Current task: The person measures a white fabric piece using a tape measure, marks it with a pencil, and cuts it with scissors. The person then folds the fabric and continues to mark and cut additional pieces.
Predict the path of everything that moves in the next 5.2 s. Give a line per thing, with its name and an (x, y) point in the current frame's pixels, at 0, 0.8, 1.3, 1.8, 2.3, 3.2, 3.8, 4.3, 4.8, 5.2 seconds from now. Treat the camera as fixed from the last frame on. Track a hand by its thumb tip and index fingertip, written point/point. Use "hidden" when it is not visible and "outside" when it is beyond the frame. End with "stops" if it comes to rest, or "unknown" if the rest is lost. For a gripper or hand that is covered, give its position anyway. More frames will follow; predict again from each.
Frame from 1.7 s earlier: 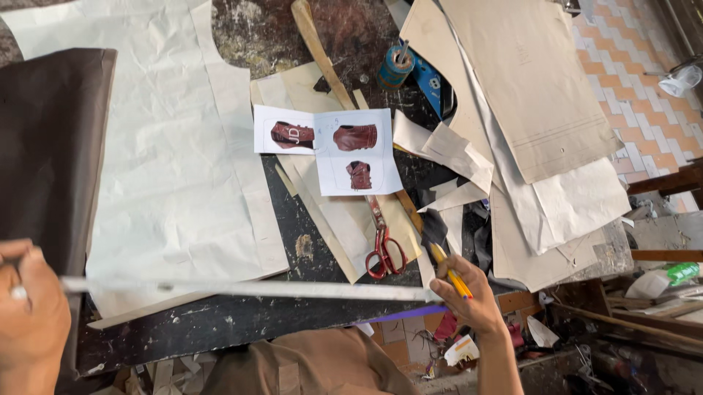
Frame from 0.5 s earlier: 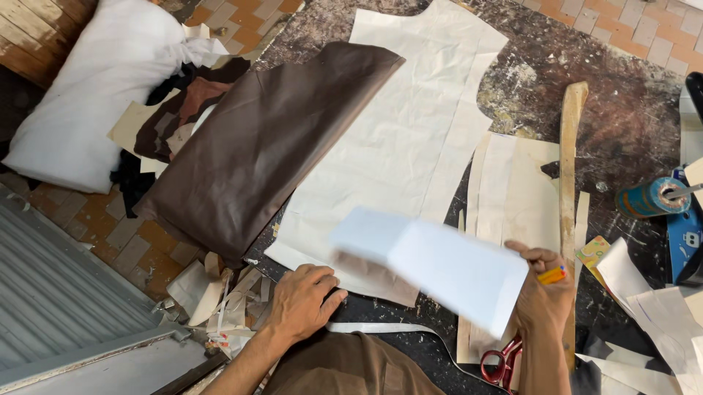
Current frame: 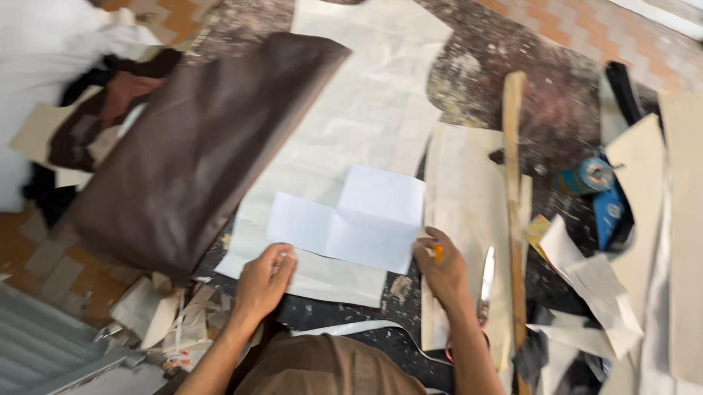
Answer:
folded white sheet with vest pictures: (357, 223) (345, 205) stops
yellow pencil: (437, 253) (402, 224) (400, 223) (399, 226) (405, 220) (403, 227) stops
left hand: (295, 255)/(291, 250) (328, 274)/(323, 230) (331, 283)/(324, 239) (331, 285)/(323, 237) (329, 279)/(320, 231) (327, 282)/(309, 230) (310, 270)/(284, 223) (311, 271)/(286, 225) (311, 272)/(286, 224) (313, 271)/(305, 228)
right hand: (418, 247)/(430, 230) (376, 237)/(401, 237) (374, 241)/(398, 239) (371, 243)/(399, 238) (378, 229)/(398, 226) (377, 241)/(398, 240) stops

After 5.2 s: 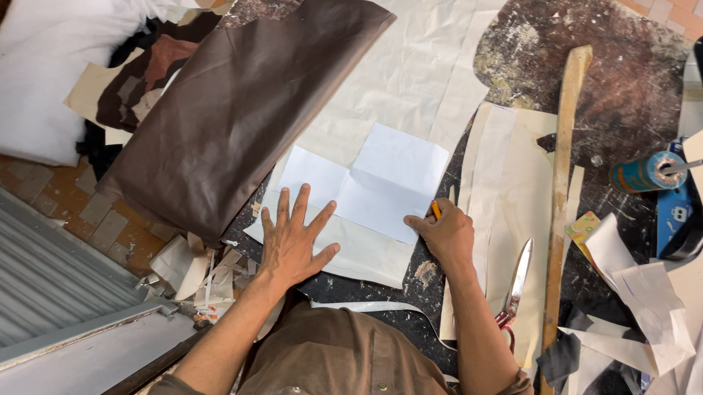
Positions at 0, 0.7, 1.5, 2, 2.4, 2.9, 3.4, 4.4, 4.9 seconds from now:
folded white sheet with vest pictures: (371, 187) (371, 187) (371, 187) (371, 187) (371, 187) (379, 182) (555, 235) (583, 231) (583, 231)
yellow pencil: (436, 210) (436, 211) (316, 192) (341, 211) (454, 254) (463, 183) (661, 269) (631, 285) (631, 285)
large white vest pattern piece: (401, 101) (401, 101) (401, 101) (401, 101) (401, 101) (401, 101) (401, 101) (445, 132) (460, 113)
left hand: (337, 246)/(332, 202) (321, 189)/(365, 194) (369, 194)/(346, 176) (339, 197)/(370, 188) (328, 189)/(377, 193) (337, 206)/(368, 187) (338, 265)/(355, 253) (363, 271)/(379, 266) (340, 222)/(351, 211)
right hand: (407, 222)/(430, 224) (413, 217)/(437, 212) (307, 191)/(304, 194) (350, 220)/(347, 210) (461, 258)/(456, 249) (436, 177)/(455, 167) (624, 252)/(640, 254) (502, 162)/(529, 132) (537, 248)/(547, 255)

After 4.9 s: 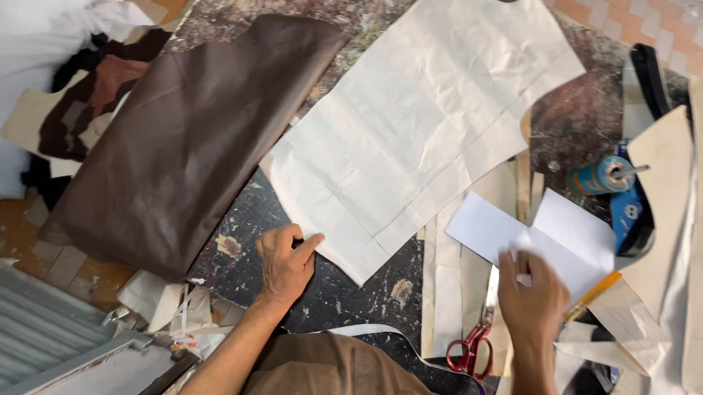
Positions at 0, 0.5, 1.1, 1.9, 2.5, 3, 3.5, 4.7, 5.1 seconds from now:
large white vest pattern piece: (423, 132) (421, 142) (410, 141) (397, 155) (398, 160) (399, 154) (395, 151) (391, 147) (395, 142)
red-handled scissors: (483, 324) (485, 326) (498, 312) (424, 317) (419, 313) (417, 308) (405, 294) (382, 271) (375, 271)
left hand: (312, 249)/(322, 237) (329, 264)/(315, 249) (326, 267)/(324, 250) (332, 284)/(328, 263) (332, 286)/(329, 264) (332, 287)/(329, 264) (333, 287)/(329, 264) (334, 288)/(330, 263) (290, 227)/(281, 201)
right hand: (506, 260)/(516, 265) (455, 355)/(478, 354) (470, 301)/(460, 306) (434, 348)/(459, 360) (428, 347)/(455, 358) (428, 349)/(457, 356) (411, 328)/(442, 336) (389, 303)/(418, 311) (390, 302)/(421, 309)

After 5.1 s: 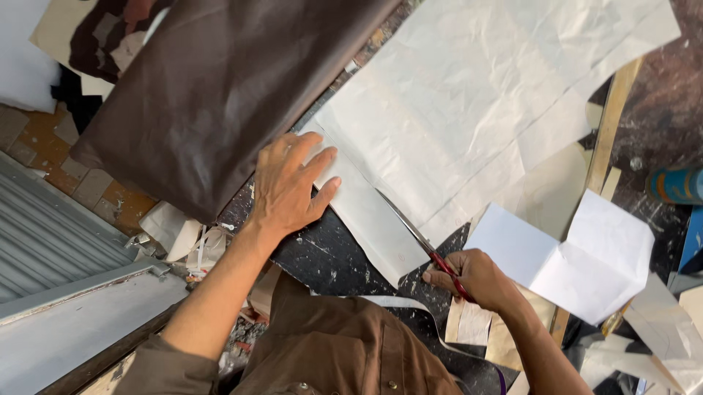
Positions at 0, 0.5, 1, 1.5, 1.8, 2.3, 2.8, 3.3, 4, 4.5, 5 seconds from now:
large white vest pattern piece: (472, 104) (476, 100) (478, 98) (483, 93) (482, 89) (483, 86) (486, 82) (479, 74) stops
red-handled scissors: (425, 246) (409, 232) (385, 216) (365, 202) (358, 198) (344, 186) (327, 175) (396, 241) outside (607, 384) (607, 384)
white paper offcut strip: hidden hidden hidden hidden hidden hidden hidden (351, 215) (345, 209) (323, 211) (328, 230)
long cream strip with white patch: (469, 324) (469, 324) (469, 324) (469, 324) (469, 324) (469, 324) (469, 324) (469, 324) (469, 324) (469, 324) (475, 303)
left hand: (334, 183)/(328, 153) (322, 194)/(323, 158) (313, 200)/(323, 158) (313, 201)/(322, 157) (314, 201)/(322, 157) (314, 202)/(322, 158) (314, 203)/(323, 159) (314, 197)/(323, 165) (348, 231)/(380, 207) (343, 228)/(361, 209) (339, 234)/(336, 218)
right hand: (424, 278)/(455, 289) (411, 263)/(444, 277) (398, 250)/(430, 261) (384, 234)/(420, 248) (381, 234)/(417, 246) (369, 222)/(409, 234) (353, 209)/(393, 217) (375, 234)/(405, 243) (527, 359)/(543, 366) (457, 301)/(498, 296) (444, 310)/(498, 303)

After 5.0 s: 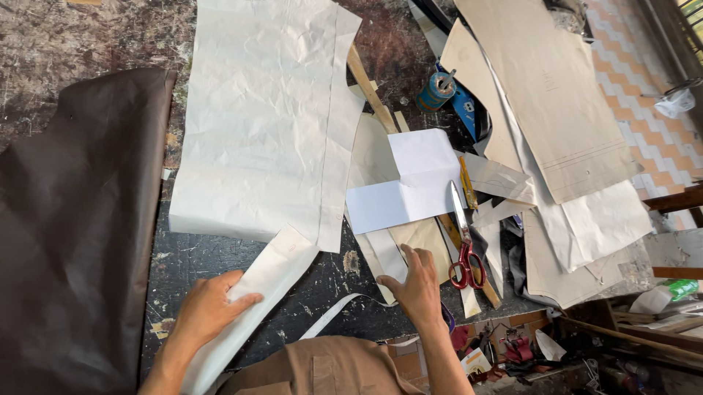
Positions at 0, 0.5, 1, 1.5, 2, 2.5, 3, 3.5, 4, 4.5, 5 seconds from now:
white paper offcut strip: (250, 302) (250, 298) (335, 175) (236, 308) (257, 316) (251, 321) (218, 180) (391, 93) (411, 57) (428, 94) (428, 94)
long cream strip with white patch: (387, 258) (417, 293) (300, 363) (307, 243) (311, 238) (307, 243) (223, 126) (365, 17) (378, 18) (391, 49) (391, 49)
left hand: (261, 297)/(251, 287) (259, 283)/(253, 281) (296, 186)/(311, 172) (295, 217)/(312, 222) (295, 245)/(295, 222) (296, 257)/(286, 230) (224, 135)/(226, 119) (378, 75)/(371, 37) (392, 71)/(394, 41) (200, 201)/(194, 184) (217, 239)/(193, 215)
right hand: (380, 281)/(408, 246) (439, 322)/(439, 305) (486, 347)/(468, 331) (379, 200)/(364, 186) (369, 181)/(352, 182) (355, 172)/(340, 145) (396, 163)/(401, 150) (418, 87)/(467, 63) (413, 94)/(463, 66) (357, 209)/(362, 191) (352, 256)/(351, 236)

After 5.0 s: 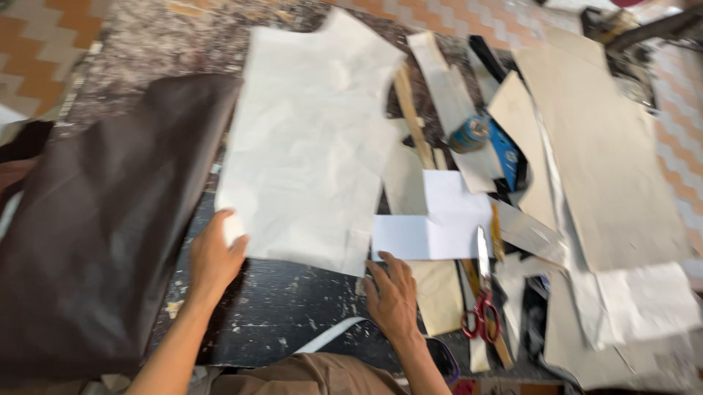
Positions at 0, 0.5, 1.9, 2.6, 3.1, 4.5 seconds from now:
folded white sheet with vest pictures: (437, 223) (438, 224) (554, 230) stops
wide cream paper piece with notch: (431, 274) (431, 274) (372, 284) (315, 286) (312, 297) (317, 299)
blue glue can: (468, 135) (468, 135) (468, 135) (468, 135) (468, 135) (417, 190)
metal-handled glue brush: (481, 124) (481, 124) (481, 124) (481, 124) (481, 124) (456, 190)
left hand: (246, 238)/(230, 211) (279, 260)/(274, 250) (316, 349)/(321, 346) (278, 285)/(273, 271) (309, 342)/(333, 320) (418, 211)/(406, 166)
right hand: (367, 280)/(369, 261) (437, 257)/(436, 241) (427, 242)/(414, 242) (377, 357)/(385, 362) (368, 281)/(371, 268) (487, 177)/(466, 188)

